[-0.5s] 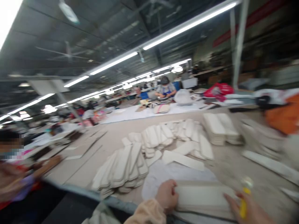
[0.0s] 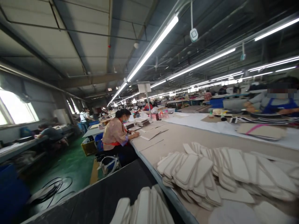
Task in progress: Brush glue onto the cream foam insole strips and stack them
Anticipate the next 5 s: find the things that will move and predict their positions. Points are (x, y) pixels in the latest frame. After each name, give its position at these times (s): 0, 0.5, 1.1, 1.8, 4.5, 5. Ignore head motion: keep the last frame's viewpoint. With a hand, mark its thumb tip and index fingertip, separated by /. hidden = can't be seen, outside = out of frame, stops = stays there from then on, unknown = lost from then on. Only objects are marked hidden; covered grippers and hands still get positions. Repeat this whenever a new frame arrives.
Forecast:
cream foam strip with beige backing: outside outside outside hidden outside (219, 153)

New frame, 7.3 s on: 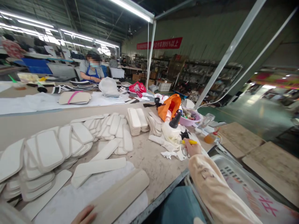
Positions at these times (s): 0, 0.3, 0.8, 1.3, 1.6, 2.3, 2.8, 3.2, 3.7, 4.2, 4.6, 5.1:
yellow-handled glue brush: (189, 142) (184, 140) (192, 145) (161, 178) (116, 210) (151, 178) (118, 215) (141, 188) (148, 184) (119, 220) (155, 182) (152, 190)
right hand: (185, 139)/(184, 142) (180, 137)/(180, 140) (190, 140)/(188, 145) (160, 173)/(157, 176) (114, 207)/(114, 208) (147, 176)/(148, 177) (114, 211)/(115, 214) (137, 185)/(139, 188) (144, 185)/(143, 180) outside (151, 181)/(151, 181) (147, 190)/(144, 187)

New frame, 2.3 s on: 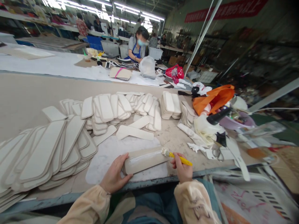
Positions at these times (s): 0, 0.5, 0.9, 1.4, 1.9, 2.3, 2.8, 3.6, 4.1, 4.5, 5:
yellow-handled glue brush: (178, 157) (148, 168) (167, 160) (175, 160) (149, 171) (181, 162) (177, 166) (156, 167) (169, 160) (192, 139) (195, 141)
left hand: (129, 173)/(128, 156) (129, 175)/(128, 156) (129, 174)/(129, 156) (129, 173)/(129, 156) (130, 174)/(129, 156) (130, 173)/(129, 157) (129, 173)/(129, 157) (130, 176)/(129, 156) (130, 176)/(128, 157) (128, 143)/(129, 138) (135, 132)/(135, 133)
right hand: (175, 154)/(174, 156) (147, 164)/(145, 167) (165, 156)/(165, 159) (171, 159)/(169, 155) (145, 171)/(142, 170) (178, 159)/(176, 160) (173, 164)/(170, 160) (152, 165)/(149, 167) (168, 157)/(162, 157) (193, 138)/(185, 135) (196, 139)/(189, 135)

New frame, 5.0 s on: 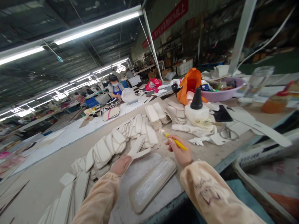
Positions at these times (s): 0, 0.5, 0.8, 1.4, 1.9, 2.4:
yellow-handled glue brush: (174, 141) (166, 150) (168, 151) (171, 153) (172, 157) (172, 161)
cream foam strip: (139, 154) (143, 173) (146, 180) (152, 177) (153, 181) (154, 182)
left hand: (130, 159)/(132, 160) (136, 174)/(136, 180) (137, 190)/(138, 180) (138, 189)/(135, 187) (139, 190)/(136, 190) (138, 191)/(137, 191)
right hand: (171, 139)/(168, 138) (156, 157)/(163, 151) (162, 158)/(165, 153) (170, 159)/(168, 154) (171, 162)/(168, 157) (173, 165)/(170, 160)

